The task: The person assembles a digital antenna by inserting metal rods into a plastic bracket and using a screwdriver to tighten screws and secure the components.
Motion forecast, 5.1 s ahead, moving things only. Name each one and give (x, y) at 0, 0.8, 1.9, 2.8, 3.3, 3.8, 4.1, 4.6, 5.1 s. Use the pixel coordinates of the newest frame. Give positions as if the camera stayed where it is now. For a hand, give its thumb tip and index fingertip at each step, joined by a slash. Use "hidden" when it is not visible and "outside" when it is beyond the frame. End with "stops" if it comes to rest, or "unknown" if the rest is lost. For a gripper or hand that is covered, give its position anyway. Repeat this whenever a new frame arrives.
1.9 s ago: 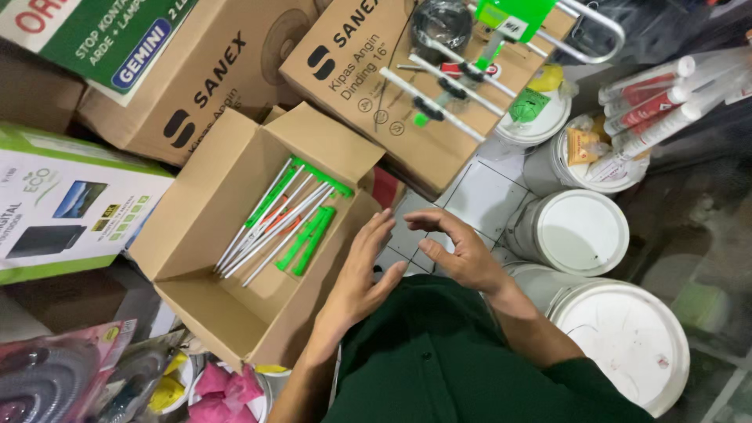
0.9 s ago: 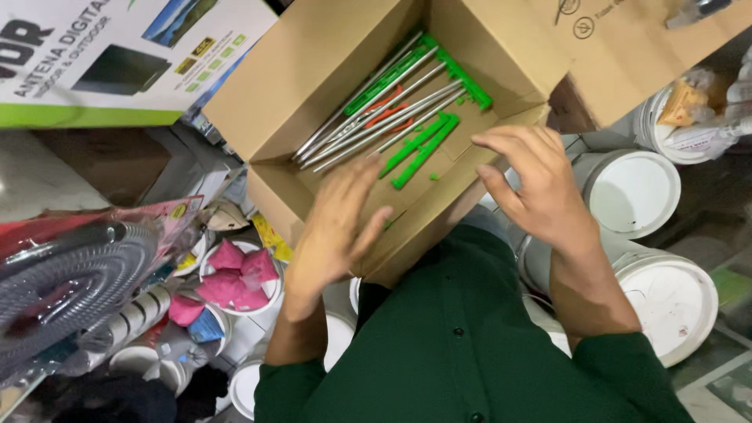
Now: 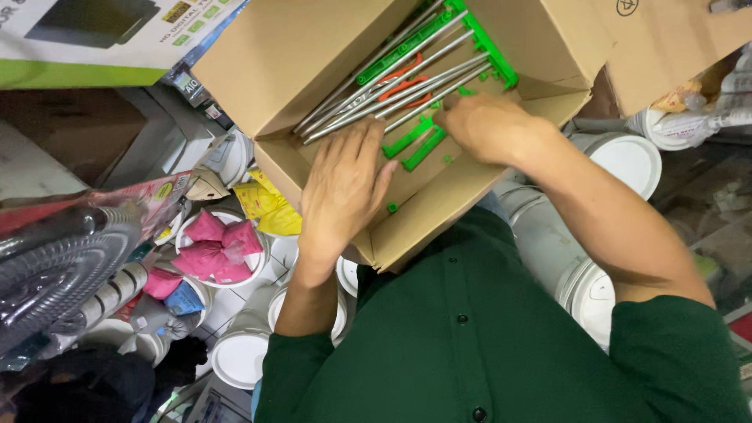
green plastic bracket strip: (408, 136) (392, 143) (474, 159) (559, 85) (599, 70) (602, 70) (602, 71) (602, 74) (596, 78)
green plastic bracket strip: (428, 146) (408, 153) (521, 193) (720, 151) (712, 138) (694, 133) stops
left hand: (393, 164)/(379, 119) (393, 167)/(377, 123) (540, 187)/(555, 169) (663, 50)/(660, 32) (730, 44)/(712, 10) (727, 36)/(727, 42) (731, 37)/(719, 49) (715, 40)/(723, 50) (708, 50)/(710, 53)
right hand: (458, 134)/(438, 122) (427, 146)/(415, 130) (563, 212)/(582, 186) outside outside (743, 131)/outside stops

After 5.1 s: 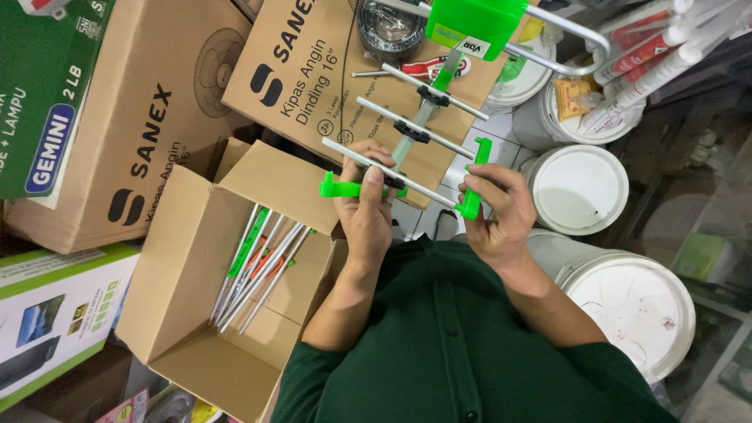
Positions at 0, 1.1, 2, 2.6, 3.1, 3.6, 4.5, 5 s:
antenna with metal rods and green housing: (465, 40) (465, 37) (487, 41) (486, 38) (469, 35) (448, 50) (439, 52) (441, 46)
green plastic bracket strip: (358, 189) (366, 193) (357, 124) (376, 14) (360, 34) (346, 70) (341, 91) (343, 84)
green plastic bracket strip: (476, 179) (482, 169) (487, 174) (489, 175) (496, 170) (507, 173) (516, 166) (516, 165)
left hand: (375, 170)/(386, 165) (384, 173)/(396, 168) (369, 98)/(376, 90) outside outside/(372, 1) (329, 38)/(355, 44) (322, 60)/(348, 61) (324, 50)/(351, 53)
right hand: (466, 188)/(470, 177) (479, 207)/(476, 173) (488, 212)/(478, 178) (491, 204)/(478, 178) (510, 200)/(485, 176) (518, 186)/(510, 165) (530, 179)/(526, 134) (531, 173)/(523, 136)

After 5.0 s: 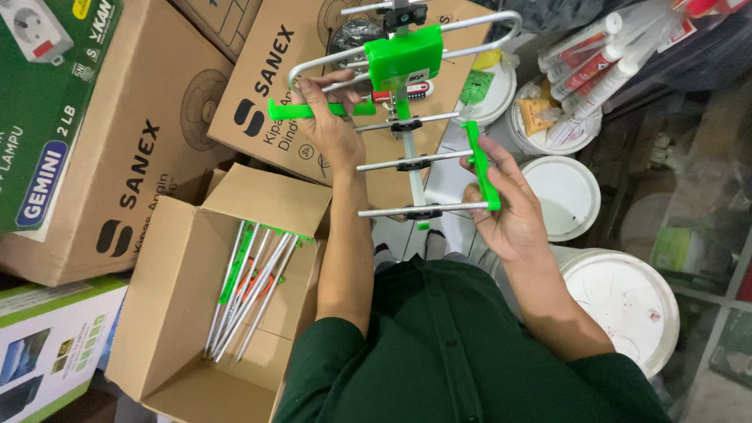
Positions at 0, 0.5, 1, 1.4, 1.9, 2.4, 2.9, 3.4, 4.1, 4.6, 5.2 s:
antenna with metal rods and green housing: (402, 72) (402, 70) (403, 69) (403, 70) (402, 68) (397, 63) (400, 62) (394, 59) (396, 60) (400, 64) (438, 87)
green plastic bracket strip: (321, 110) (322, 110) (323, 111) (323, 110) (323, 106) (318, 106) (316, 108) (306, 110) (304, 113) (303, 117) (311, 139)
green plastic bracket strip: (481, 166) (484, 162) (488, 161) (476, 167) (485, 167) (508, 151) (402, 177) (398, 159) (366, 181) hidden hidden
left hand: (302, 82)/(325, 84) (302, 80)/(325, 81) (301, 81)/(327, 82) (301, 82)/(326, 83) (299, 78)/(323, 80) (296, 77)/(320, 80) (300, 77)/(323, 77) (296, 80)/(320, 81) (297, 80)/(320, 81) (299, 83)/(322, 83) (332, 95)/(341, 87)
right hand: (494, 170)/(483, 140) (496, 169)/(485, 136) (496, 170)/(491, 135) (491, 174)/(470, 147) (490, 199)/(478, 153) (531, 181)/(512, 146) (390, 197)/(401, 161) (391, 194)/(392, 166) (377, 211)/(381, 200) (398, 139)/(411, 114) (396, 129)/(398, 125)

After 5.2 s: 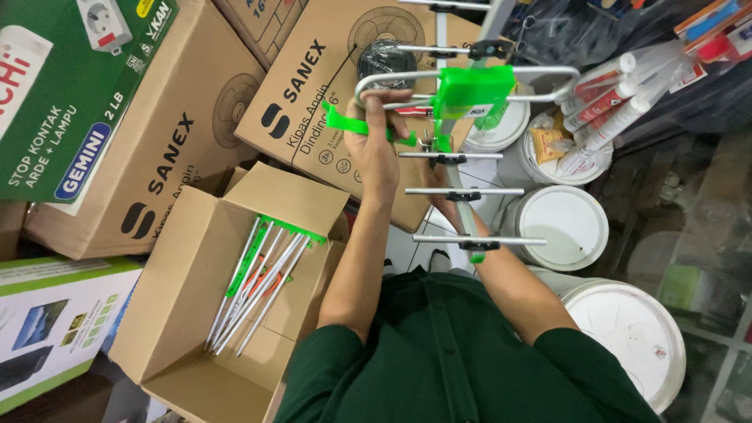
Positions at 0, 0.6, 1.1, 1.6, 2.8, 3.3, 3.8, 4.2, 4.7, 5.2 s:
antenna with metal rods and green housing: (466, 103) (497, 136) (487, 136) (458, 130) (431, 129) (433, 123) (446, 124) stops
green plastic bracket strip: (369, 129) (372, 151) (376, 130) stops
left hand: (371, 101)/(379, 95) (371, 138)/(357, 128) (394, 146)/(392, 130) (422, 156)/(426, 146) (400, 162)/(402, 148) (391, 169)/(390, 156) (403, 186)/(398, 168) (423, 230)/(420, 213) (347, 362)/(339, 340) (221, 406)/(204, 390)
right hand: (420, 141)/(422, 138) (439, 169)/(453, 150) (431, 177)/(440, 167) (401, 179)/(407, 149) (403, 184)/(413, 155) (409, 189)/(433, 153) (426, 196)/(452, 166) (430, 238)/(446, 208) (384, 297)/(375, 285) (261, 319)/(251, 315)

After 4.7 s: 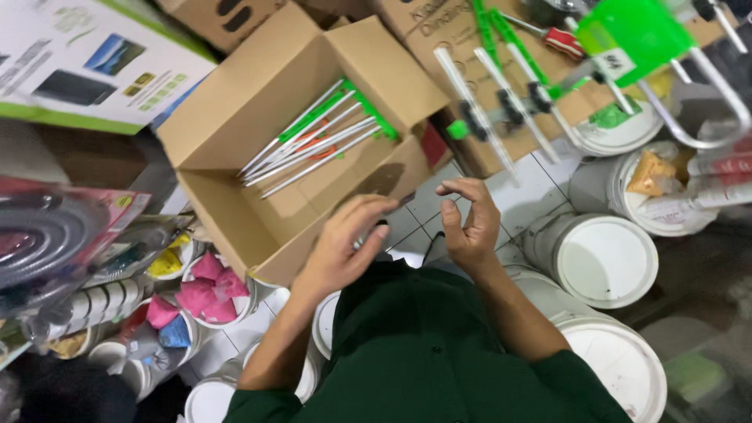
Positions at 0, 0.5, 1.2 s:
left hand: (383, 230)/(389, 206) (248, 199)/(243, 174) (267, 188)/(259, 160)
right hand: (447, 200)/(449, 183) (317, 154)/(310, 145) (351, 127)/(354, 127)

